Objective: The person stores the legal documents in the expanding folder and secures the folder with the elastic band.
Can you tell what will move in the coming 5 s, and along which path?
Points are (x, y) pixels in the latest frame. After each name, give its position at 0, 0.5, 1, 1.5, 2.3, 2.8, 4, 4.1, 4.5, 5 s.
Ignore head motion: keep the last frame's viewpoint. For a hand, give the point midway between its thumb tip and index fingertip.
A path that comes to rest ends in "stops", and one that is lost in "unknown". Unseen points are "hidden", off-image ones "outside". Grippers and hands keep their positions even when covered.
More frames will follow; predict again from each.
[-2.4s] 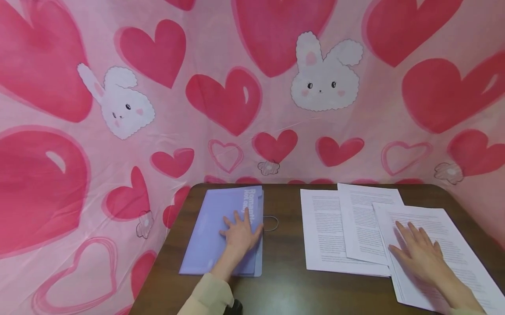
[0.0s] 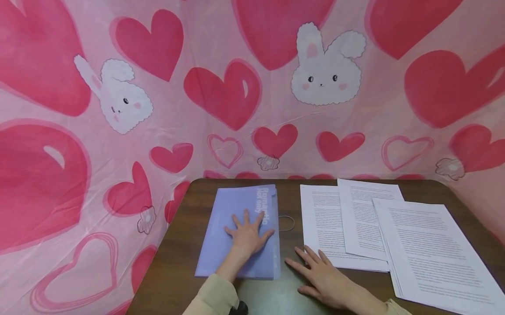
purple expanding folder: (241, 231) (243, 231) (248, 232) (252, 233) (258, 233) stops
left hand: (267, 223) (242, 221) (247, 223) (250, 224) (272, 210) (282, 206) (274, 198) (272, 198) (270, 198) (263, 196)
right hand: (290, 280) (288, 283) (288, 286) (291, 288) (297, 287) stops

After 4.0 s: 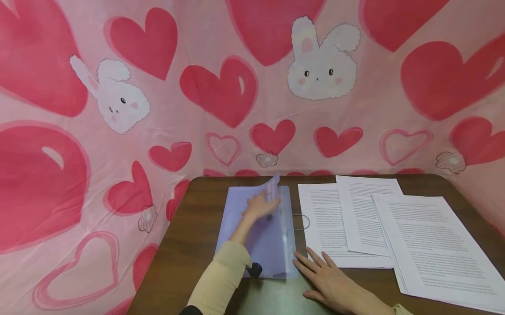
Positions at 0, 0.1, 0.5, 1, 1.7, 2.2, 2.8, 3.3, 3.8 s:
left hand: (272, 195) (271, 195) (269, 195) (262, 193) (257, 189) (252, 184) (250, 182) (244, 180) (233, 177)

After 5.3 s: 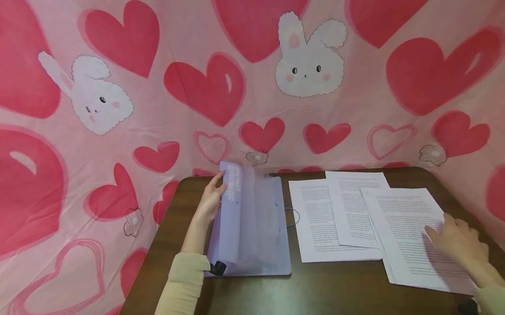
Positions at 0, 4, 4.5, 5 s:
stack of printed documents: (417, 238) hidden (385, 217) (356, 225)

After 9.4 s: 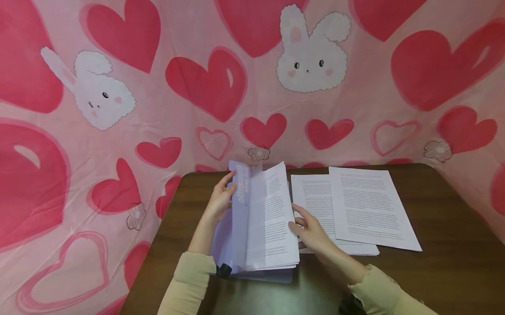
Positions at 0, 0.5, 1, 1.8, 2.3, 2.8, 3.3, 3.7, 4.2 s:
stack of printed documents: (268, 220) (267, 221) (264, 221) (259, 223) stops
right hand: (290, 216) (290, 219) (280, 221) (272, 226) (279, 221) (328, 214) (378, 205) (409, 204) (410, 214)

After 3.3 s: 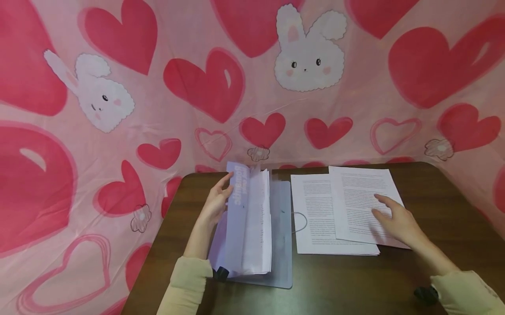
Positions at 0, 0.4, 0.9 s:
right hand: (378, 204) (410, 203) (411, 214)

